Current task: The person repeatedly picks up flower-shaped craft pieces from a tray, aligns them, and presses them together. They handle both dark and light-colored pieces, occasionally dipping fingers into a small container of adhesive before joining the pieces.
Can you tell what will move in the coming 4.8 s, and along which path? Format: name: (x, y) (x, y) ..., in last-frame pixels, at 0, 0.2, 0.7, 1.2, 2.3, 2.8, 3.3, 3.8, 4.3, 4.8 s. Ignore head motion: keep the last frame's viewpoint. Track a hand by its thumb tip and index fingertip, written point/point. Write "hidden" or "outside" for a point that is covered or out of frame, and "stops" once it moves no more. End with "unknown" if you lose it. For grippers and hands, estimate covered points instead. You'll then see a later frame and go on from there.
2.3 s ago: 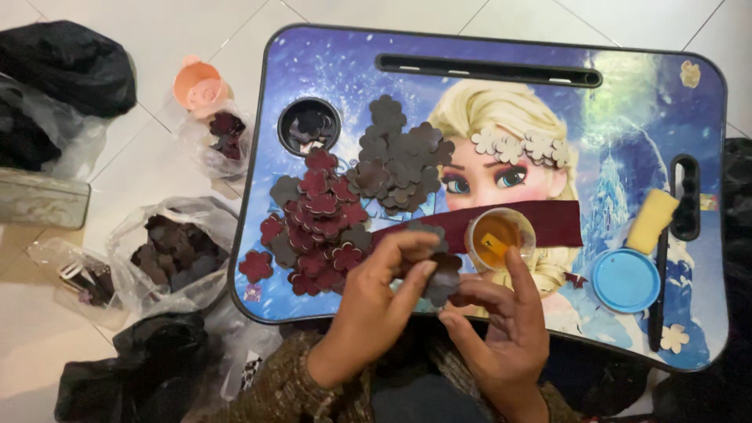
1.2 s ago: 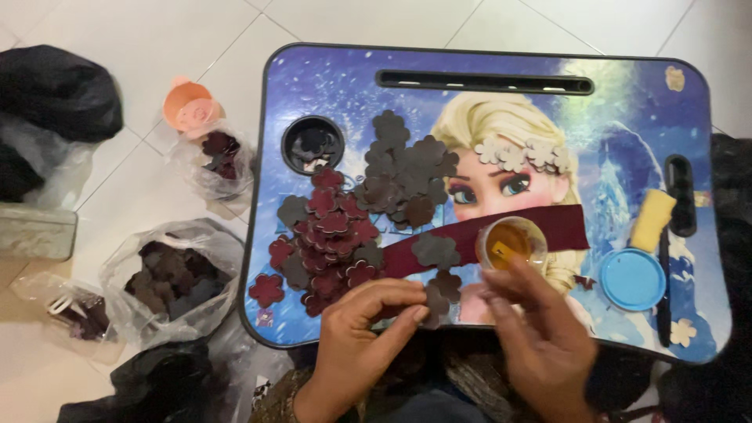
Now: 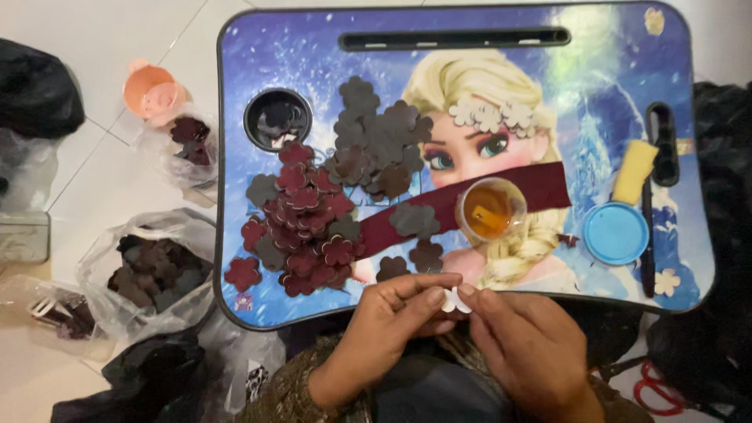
dark brown flower piece: (392, 269) (392, 269) (392, 269) (392, 269) (392, 269) (396, 270) (413, 295) (415, 293) (400, 278) (384, 262)
maroon flower piece with white back: (455, 301) (448, 305) (444, 298) (438, 295) (437, 335) (462, 300) (478, 318) (468, 314) (481, 300) (480, 296)
left hand: (435, 297)/(456, 281) (438, 301)/(450, 272) (433, 304)/(439, 260) (425, 305)/(427, 261) (410, 321)/(407, 277) (397, 284)/(382, 257) (395, 290)/(389, 289) (395, 288)/(393, 286) (405, 261)/(402, 237) (353, 178)/(343, 154)
right hand: (476, 310)/(473, 287) (468, 315)/(473, 290) (464, 318)/(455, 300) (462, 312)/(444, 290) (460, 335)/(503, 284) (484, 308)/(522, 261) (501, 317)/(532, 263) (489, 315)/(516, 260) (502, 303)/(535, 253) (500, 296)/(531, 249)

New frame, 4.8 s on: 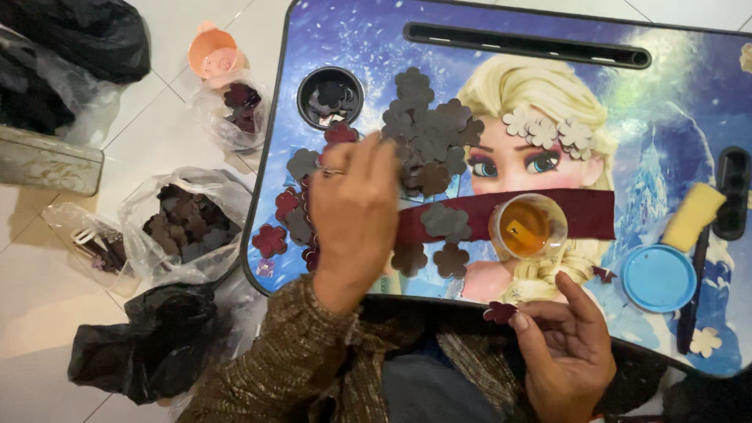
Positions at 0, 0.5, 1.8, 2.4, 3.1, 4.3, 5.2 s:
maroon flower piece with white back: (501, 314) (497, 305) (498, 308) (500, 326) (468, 325) (460, 321) (467, 322)
dark brown flower piece: hidden hidden (444, 252) (458, 295) (458, 320) hidden hidden
left hand: (396, 170)/(391, 144) (399, 163)/(388, 132) (431, 266)/(432, 250) (437, 293)/(454, 261) (435, 298)/(457, 273) (452, 318)/(451, 266) (460, 333)/(454, 268)
right hand: (521, 318)/(565, 277) (518, 310)/(559, 270) (518, 315)/(560, 270) (522, 326)/(558, 273) (486, 327)/(520, 264) (473, 325)/(505, 267) (481, 331)/(514, 269)

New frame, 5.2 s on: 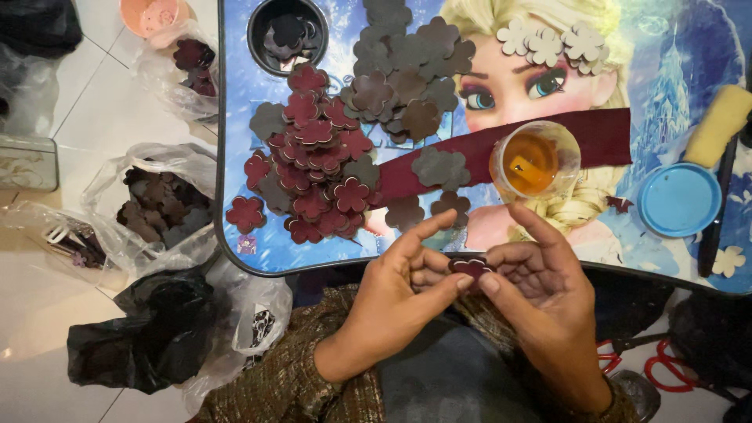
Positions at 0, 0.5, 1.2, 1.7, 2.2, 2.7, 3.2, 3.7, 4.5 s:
maroon flower piece with white back: (471, 270) (472, 279) (469, 272) (436, 259) (246, 214) hidden hidden hidden (265, 222)
left hand: (464, 282)/(452, 215) (465, 290)/(458, 223) (454, 272)/(448, 216) (411, 270)/(404, 214) (270, 217)/(219, 180) (394, 94)/(380, 91) (414, 126)/(401, 113) (397, 87)/(396, 58) (434, 228)/(441, 208)
right hand: (487, 278)/(518, 207) (490, 269)/(504, 205) (478, 285)/(505, 209) (465, 270)/(497, 183) (488, 243)/(519, 183) (609, 216)/(652, 168) (586, 222)/(627, 172) (572, 229)/(611, 178) (538, 245)/(572, 192)

